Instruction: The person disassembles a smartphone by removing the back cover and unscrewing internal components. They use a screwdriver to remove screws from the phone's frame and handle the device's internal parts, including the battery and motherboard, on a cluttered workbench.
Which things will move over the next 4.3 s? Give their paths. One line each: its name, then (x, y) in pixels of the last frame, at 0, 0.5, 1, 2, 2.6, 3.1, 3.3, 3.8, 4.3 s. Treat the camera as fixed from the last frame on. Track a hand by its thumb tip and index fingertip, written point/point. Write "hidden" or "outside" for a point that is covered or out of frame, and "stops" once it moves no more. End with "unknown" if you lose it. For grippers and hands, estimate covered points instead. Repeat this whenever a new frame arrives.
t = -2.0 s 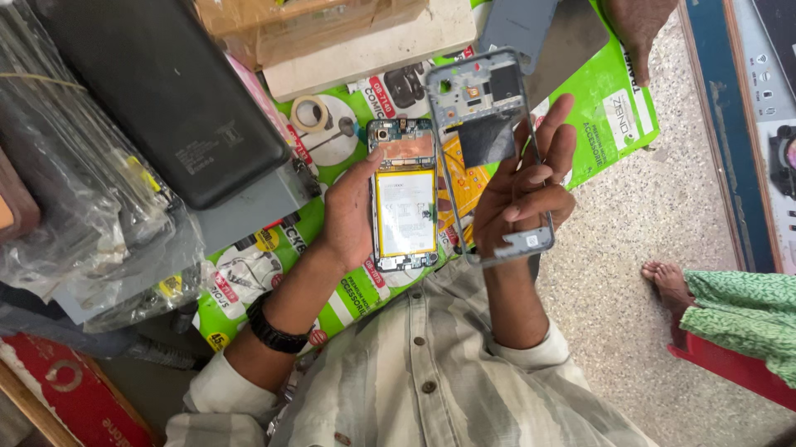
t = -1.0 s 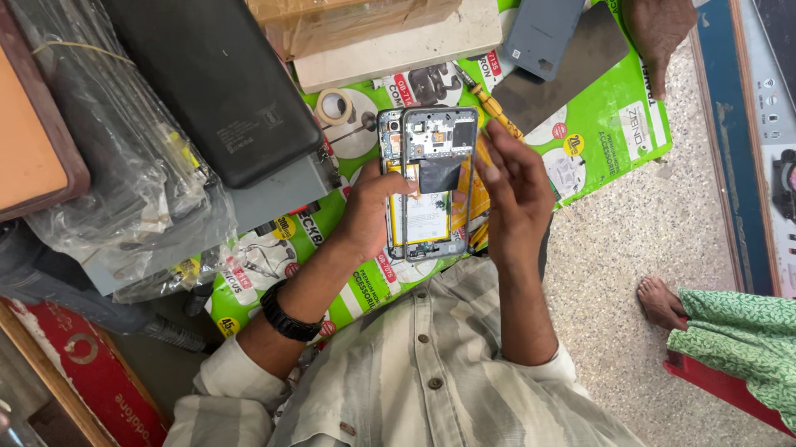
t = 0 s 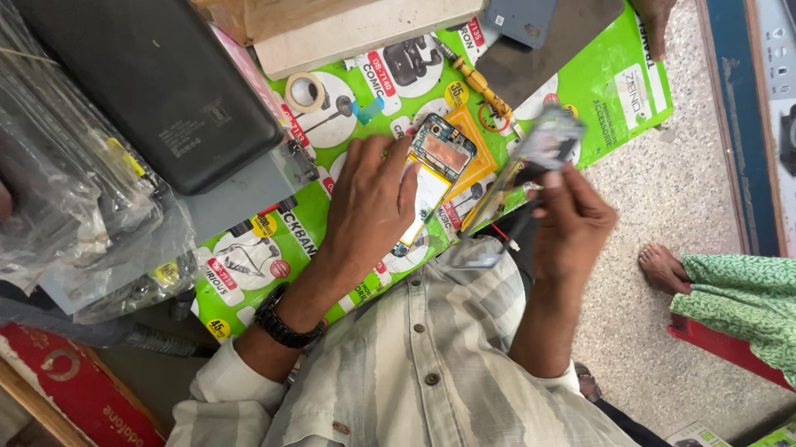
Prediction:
gray phone midframe: (522, 184) (442, 168) (429, 159) (436, 165) (428, 163) (416, 155) (416, 158) (405, 161) (404, 155)
left hand: (416, 168)/(408, 134) (465, 263)/(423, 114) (429, 220)/(425, 112) (407, 230)/(435, 121) (405, 238)/(434, 121) (414, 223)/(422, 123) (416, 209)/(420, 130) (410, 203)/(406, 129) (401, 197)/(394, 123)
right hand: (551, 176)/(559, 158) (454, 181)/(469, 162) (461, 175)/(466, 158) (448, 159)/(458, 142) (443, 157)/(450, 143) (454, 164)/(456, 151) (453, 171)/(453, 158) (435, 164)/(432, 154) (436, 156)/(439, 144)

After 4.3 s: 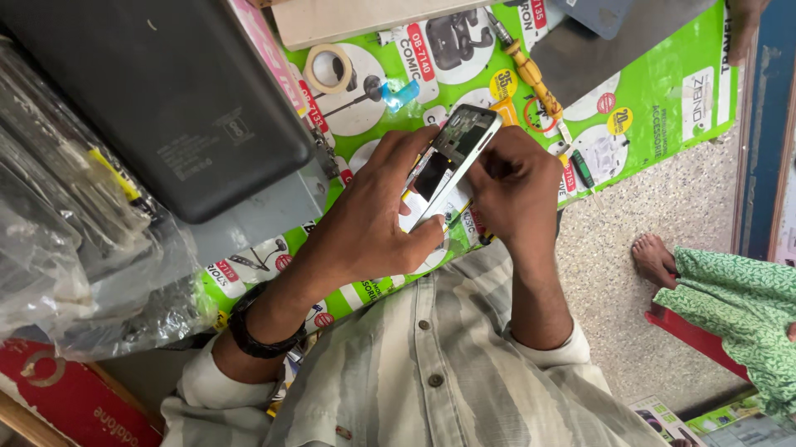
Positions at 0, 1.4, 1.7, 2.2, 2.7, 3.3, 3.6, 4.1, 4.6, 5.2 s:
opened smartphone with exposed battery: (450, 199) (450, 199) (450, 199) (450, 199) (450, 199) (450, 199) (450, 199) (450, 199) (461, 200) (476, 203)
gray phone midframe: (442, 171) (441, 170) (443, 173) (441, 171) (444, 171) (450, 179) (467, 188) (474, 192) (478, 198) (487, 213)
left hand: (434, 223)/(434, 127) (431, 223)/(435, 127) (431, 223)/(433, 128) (428, 221)/(433, 126) (431, 224)/(436, 120) (457, 223)/(434, 129) (478, 226)/(446, 147) (476, 228)/(455, 151) (507, 254)/(458, 155) (473, 202)/(482, 188)
right hand: (471, 160)/(476, 147) (465, 138)/(495, 115) (464, 155)/(494, 130) (460, 141)/(490, 139) (452, 127)/(492, 130) (525, 210)/(529, 197) (532, 217)/(539, 203) (524, 185)/(551, 146) (506, 184)/(515, 152) (534, 188)/(525, 153)

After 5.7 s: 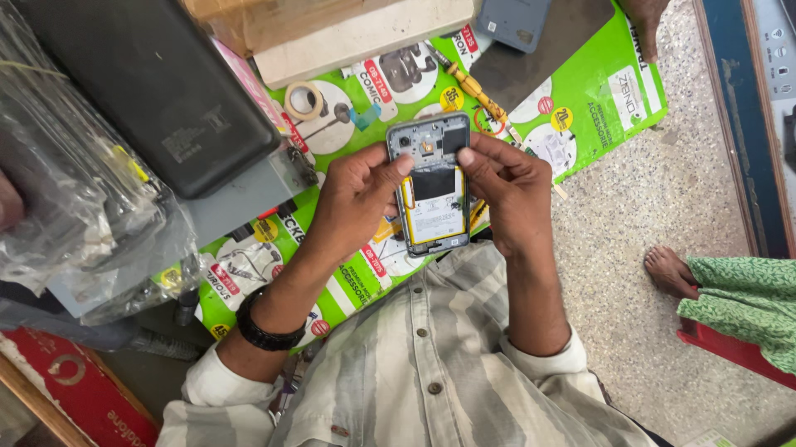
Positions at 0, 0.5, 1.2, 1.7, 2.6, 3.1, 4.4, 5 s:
opened smartphone with exposed battery: (433, 189) (432, 201) (428, 167) (419, 145) (435, 190) (435, 202) (409, 175) (415, 179)
gray phone midframe: (433, 184) (432, 196) (426, 161) (422, 143) (442, 190) (442, 203) (413, 178) (416, 183)
left hand: (407, 161)/(421, 163) (415, 174)/(428, 168) (392, 145)/(406, 137) (377, 149)/(389, 132) (387, 179)/(401, 163) (393, 185)/(408, 177) (399, 173)/(363, 141) (385, 190)/(389, 161)
right hand: (466, 157)/(463, 137) (475, 153)/(460, 149) (500, 157)/(466, 147) (494, 190)/(485, 181) (504, 235)/(502, 204) (490, 242)/(493, 210) (467, 203)/(465, 185) (434, 202)/(441, 180)

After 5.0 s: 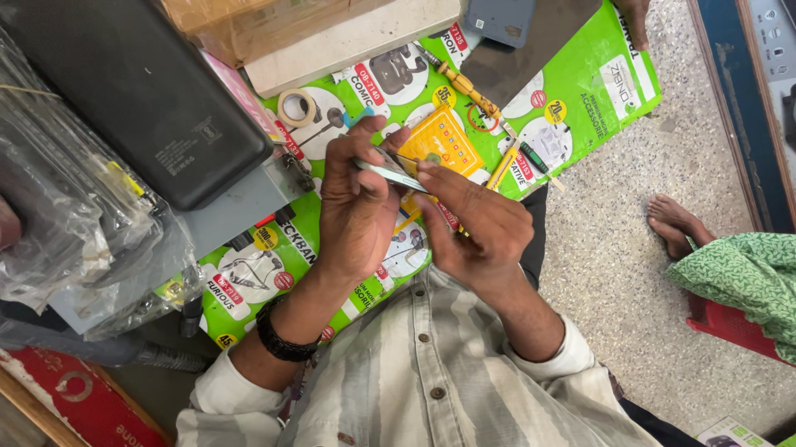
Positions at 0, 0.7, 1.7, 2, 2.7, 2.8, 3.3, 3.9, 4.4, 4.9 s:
opened smartphone with exposed battery: (404, 176) (417, 188) (411, 174) (428, 200) (428, 180) (433, 179) (431, 174) (389, 191) (353, 198) (366, 180)
gray phone midframe: (402, 179) (413, 187) (411, 174) (428, 200) hidden hidden hidden (389, 191) (351, 191) (366, 180)
red charging cable: hidden hidden hidden hidden hidden hidden hidden (529, 256) (499, 229) (505, 271)
left hand: (370, 188)/(373, 159) (332, 245)/(340, 222) (323, 144)/(339, 134) (371, 155)/(376, 148) (360, 142)/(372, 97) (370, 148)/(387, 101) (379, 147)/(388, 111) (380, 161)/(409, 141) (307, 146)/(400, 139) (345, 145)/(362, 157)
right hand: (422, 197)/(426, 175) (466, 220)/(485, 213) (476, 209)/(479, 182) (459, 195)/(407, 181) (479, 156)/(392, 181) (486, 157)/(395, 169) (476, 154)/(397, 179) (605, 265)/(580, 212) (501, 243)/(510, 229) (563, 282)/(559, 272)

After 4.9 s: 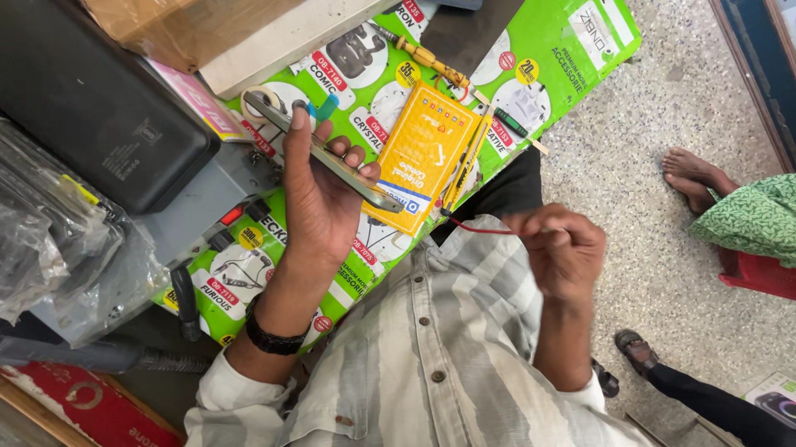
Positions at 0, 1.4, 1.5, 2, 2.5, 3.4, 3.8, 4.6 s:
opened smartphone with exposed battery: (326, 154) (320, 156) (322, 158) (330, 158) (338, 154) (348, 150) (363, 151) (366, 169)
red charging cable: (485, 230) (414, 205) (414, 205) (422, 204) (427, 205) hidden hidden hidden
left hand: (293, 119)/(322, 132) (300, 127)/(315, 141) (311, 130)/(311, 133) (320, 133)/(315, 126) (357, 136)/(314, 112) (407, 152)/(323, 118) (422, 158)/(313, 120) (426, 171)/(334, 135)
right hand: (545, 234)/(539, 224) (418, 211)/(414, 191) (420, 208)/(416, 190) (424, 209)/(428, 193) (420, 206)/(452, 183) (430, 213)/(433, 201) (425, 222)/(427, 206) (427, 239)/(432, 228)

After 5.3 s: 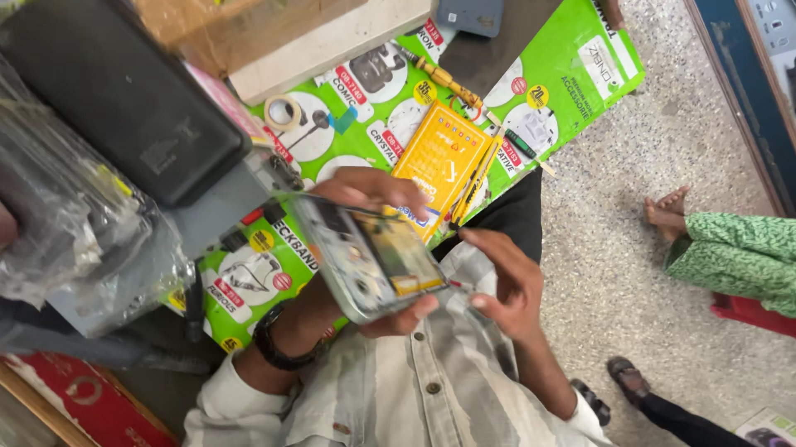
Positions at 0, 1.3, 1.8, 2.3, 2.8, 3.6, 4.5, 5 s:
opened smartphone with exposed battery: (371, 257) (395, 216) (381, 223) (383, 203) (383, 202) (389, 192) (390, 181) (394, 180)
gray phone midframe: (368, 257) (392, 217) (378, 224) (381, 205) (380, 204) (389, 192) (390, 181) (394, 180)
red charging cable: (458, 286) (466, 261) stops
flat yellow box: (435, 168) (363, 199) (396, 244) (411, 214) stops
yellow utility knife: (474, 181) (474, 181) (474, 181) (474, 181) (474, 181) (474, 181) (467, 177) (509, 66)
left hand: (420, 307)/(360, 209) (362, 271)/(330, 201) (371, 272)/(336, 209) (381, 248)/(337, 191) (381, 250)/(337, 191) (366, 233)/(374, 191) (365, 229)/(371, 175) (366, 224)/(368, 192)
right hand: (463, 297)/(468, 237) (459, 209)/(404, 160) (429, 179)/(417, 145) (416, 121)/(416, 109) (426, 147)/(421, 140) (417, 139)/(411, 128) (492, 178)/(476, 164) (462, 104)/(470, 85)

